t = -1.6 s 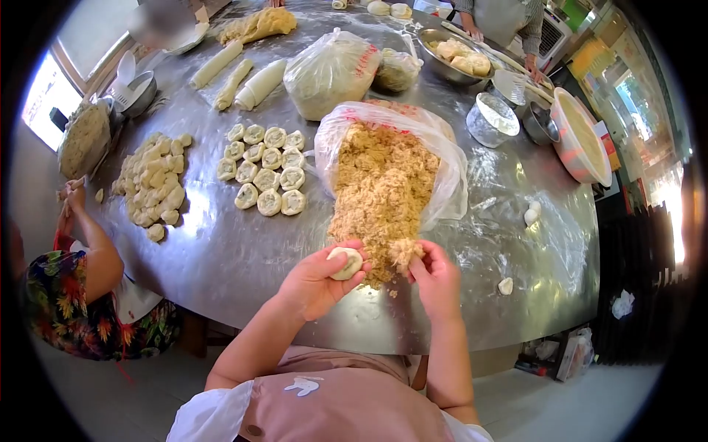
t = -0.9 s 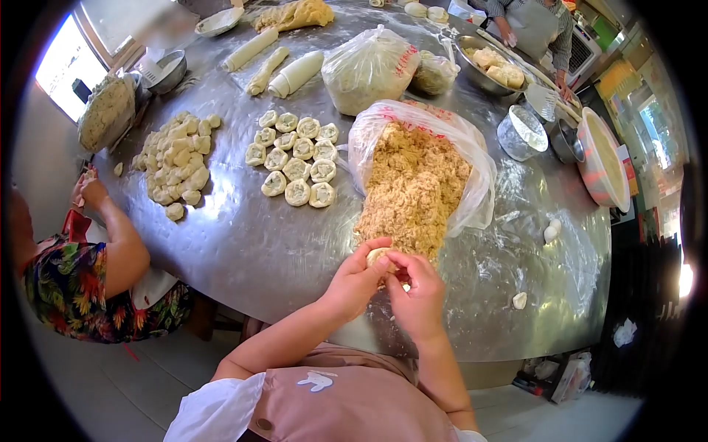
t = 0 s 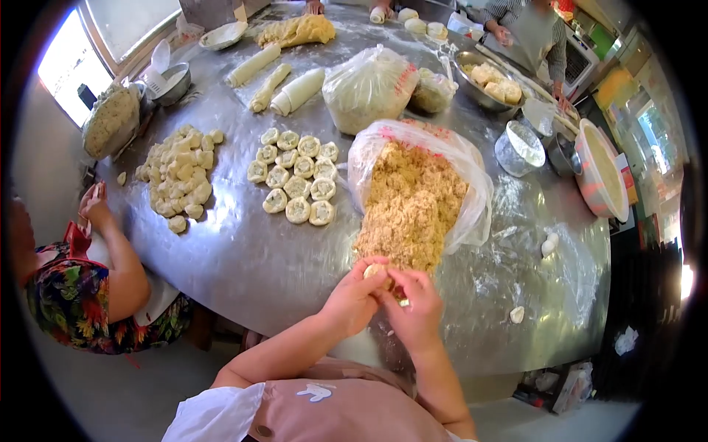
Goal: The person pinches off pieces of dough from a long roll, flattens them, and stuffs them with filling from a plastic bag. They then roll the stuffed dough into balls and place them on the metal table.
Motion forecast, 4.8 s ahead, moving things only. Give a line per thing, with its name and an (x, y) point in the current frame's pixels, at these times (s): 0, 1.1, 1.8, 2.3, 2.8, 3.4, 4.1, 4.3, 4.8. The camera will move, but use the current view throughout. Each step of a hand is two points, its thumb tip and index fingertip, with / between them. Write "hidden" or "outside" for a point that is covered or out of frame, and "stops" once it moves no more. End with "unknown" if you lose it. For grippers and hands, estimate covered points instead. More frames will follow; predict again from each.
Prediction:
stuffed dough piece: (376, 274) (378, 293) (394, 291) (405, 290) (398, 290) (390, 290) (363, 294) (378, 298) (378, 307)
left hand: (381, 272)/(384, 261) (387, 289)/(394, 282) (394, 290)/(403, 282) (399, 293)/(411, 269) (372, 261)/(371, 230) (402, 280)/(413, 279) (381, 288)/(391, 286) (379, 274)/(394, 275) (370, 272)/(398, 269)
right hand: (381, 288)/(395, 271) (366, 311)/(384, 275) (388, 290)/(389, 272) (441, 270)/(408, 246) (393, 274)/(386, 271) (447, 293)/(428, 237) (383, 296)/(364, 285) (391, 287)/(368, 283) (387, 297)/(362, 298)

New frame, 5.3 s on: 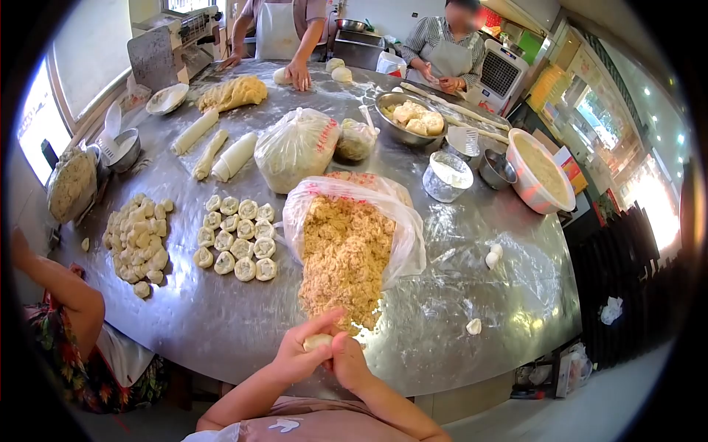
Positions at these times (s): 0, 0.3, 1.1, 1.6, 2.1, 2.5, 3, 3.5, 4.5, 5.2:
stuffed dough piece: (317, 344) (323, 343) (321, 340) (332, 340) (394, 315) (472, 272) (482, 265) stops
stuffed dough piece: (204, 257) (204, 257) (204, 257) (204, 257) (204, 257) (204, 257) (201, 255) (200, 272) (318, 331) (309, 317)
left hand: (316, 326)/(341, 327) (314, 324)/(337, 331) (308, 314)/(327, 336) (320, 317)/(342, 322) (286, 305)/(295, 298) (248, 293)/(248, 285) (210, 252)/(194, 251) (205, 266)/(198, 262) (316, 319)/(326, 315) (315, 316)/(323, 306)
right hand: (343, 334)/(315, 340) (336, 333)/(319, 323) (323, 337)/(316, 328) (340, 331)/(322, 331) (411, 304)/(391, 306) (484, 300)/(462, 287) (347, 331)/(356, 319) (343, 340)/(347, 327) (347, 328)/(348, 319) (321, 324)/(318, 315)

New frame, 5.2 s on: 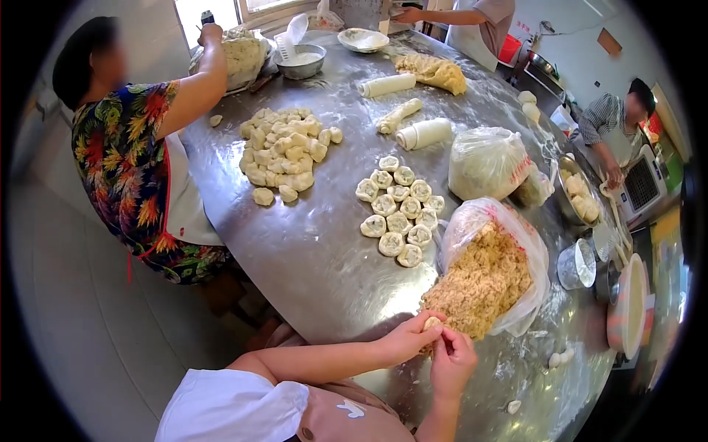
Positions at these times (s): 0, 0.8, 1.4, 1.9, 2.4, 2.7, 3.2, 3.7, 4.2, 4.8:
stuffed dough piece: (433, 325) (430, 345) (436, 336) (449, 339) (460, 342) hidden hidden hidden (444, 342) (432, 332)
left hand: (439, 327)/(447, 321) (433, 341)/(443, 334) (443, 330)/(455, 330) (443, 346)/(457, 333) (459, 349)/(472, 327) (453, 347)/(471, 333) (470, 325)/(470, 296) (460, 331)/(465, 333) (458, 333)/(472, 309) (457, 325)/(461, 340)
right hand: (439, 337)/(444, 328) (418, 349)/(437, 322) (421, 354)/(458, 315) (450, 347)/(448, 328) (491, 339)/(485, 319) (482, 345)/(460, 313) (461, 337)/(468, 315) (517, 365)/(513, 306) (475, 356)/(447, 330) (460, 346)/(443, 319)

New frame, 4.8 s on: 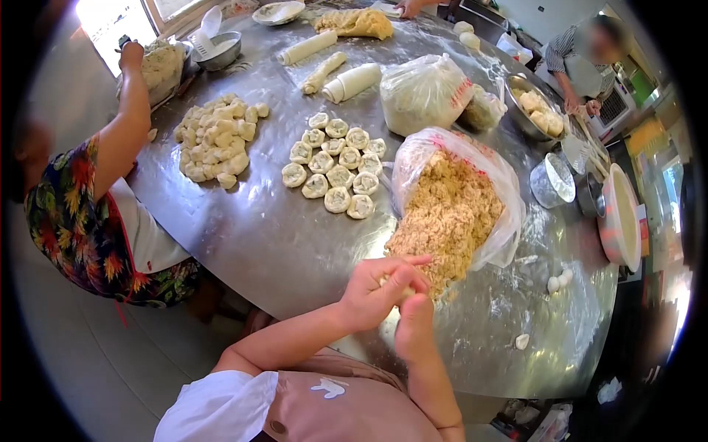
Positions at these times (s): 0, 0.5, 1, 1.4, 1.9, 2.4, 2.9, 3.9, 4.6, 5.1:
stuffed dough piece: (396, 284) (401, 289) (407, 285) (414, 289) (468, 301) (503, 308) (539, 308) stops
stuffed dough piece: (293, 175) (293, 175) (293, 175) (293, 175) (293, 175) (293, 175) (289, 167) (303, 230) (401, 306) (407, 292)
left hand: (409, 274)/(423, 289) (394, 257)/(424, 281) (401, 253)/(432, 265) (412, 269)/(430, 267) (419, 287)/(431, 287) (320, 185)/(306, 168) (301, 164)/(290, 162) (305, 222)/(302, 213) (410, 298)/(418, 292) (416, 294)/(421, 281)
right hand: (418, 297)/(400, 269) (414, 295)/(405, 269) (440, 283)/(399, 283) (441, 290)/(403, 283) (427, 299)/(403, 275) (530, 313)/(511, 300) (481, 302)/(490, 296) (426, 316)/(437, 303) (438, 307)/(440, 300) (415, 306)/(421, 295)

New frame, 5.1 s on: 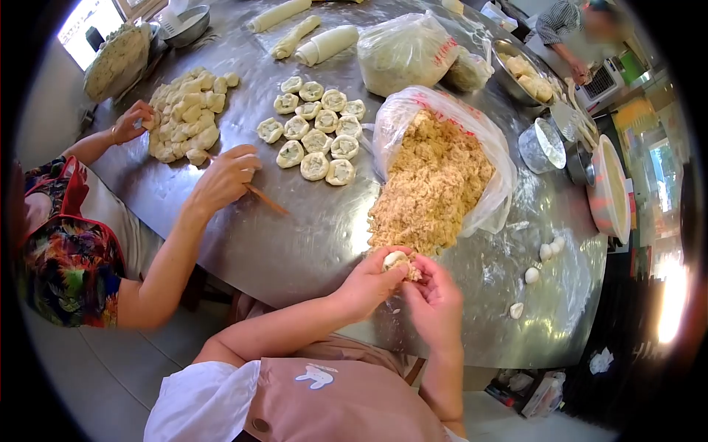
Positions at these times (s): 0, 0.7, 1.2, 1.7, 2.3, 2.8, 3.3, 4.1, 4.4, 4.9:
stuffed dough piece: (396, 263) (405, 270) (408, 268) (411, 266) (413, 267) (414, 268) (398, 261) (388, 268) (391, 277) (389, 269)
left hand: (406, 265)/(410, 251) (406, 261)/(418, 252) (407, 278)/(419, 266) (416, 261)/(428, 247) (413, 283)/(431, 241) (416, 267)/(426, 247) (374, 219)/(395, 248) (405, 254)/(421, 260) (407, 253)/(421, 248) (412, 259)/(425, 245)
right hand: (405, 279)/(412, 266) (401, 291)/(441, 252) (394, 296)/(406, 265) (443, 255)/(433, 238) (403, 256)/(389, 252) (455, 228)/(467, 202) (398, 264)/(405, 231) (420, 276)/(394, 251) (431, 272)/(383, 258) (411, 273)/(387, 261)

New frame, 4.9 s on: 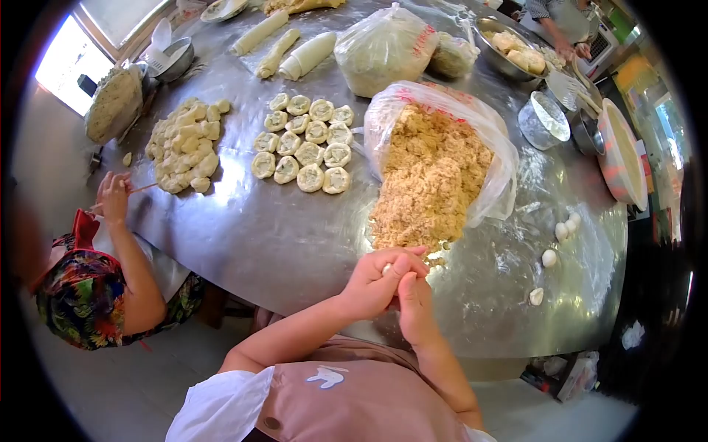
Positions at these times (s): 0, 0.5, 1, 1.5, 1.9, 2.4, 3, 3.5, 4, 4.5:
stuffed dough piece: (389, 271) (531, 228) (551, 224) stops
stuffed dough piece: (310, 178) (310, 178) (314, 176) (340, 229) (376, 270) (399, 274) (392, 262) (392, 260) (398, 279) hidden
small dough scrap: (537, 296) (537, 296) (503, 277) (474, 270) stops
left hand: (406, 260)/(421, 243) (315, 191)/(294, 185) (317, 178)/(302, 178) (336, 224)/(345, 211) (381, 265)/(392, 256) (396, 252)/(416, 250) (393, 252)/(407, 246) (395, 255)/(408, 247) (401, 270)/(415, 261) (398, 262)/(416, 249)
right hand: (407, 274)/(387, 264) (531, 269)/(531, 258) (496, 278)/(509, 268) (416, 279)/(441, 254) (425, 272)/(436, 263) (422, 267)/(423, 256) (419, 262)/(434, 231) (398, 274)/(403, 260) (376, 296)/(405, 257) (408, 279)/(416, 263)

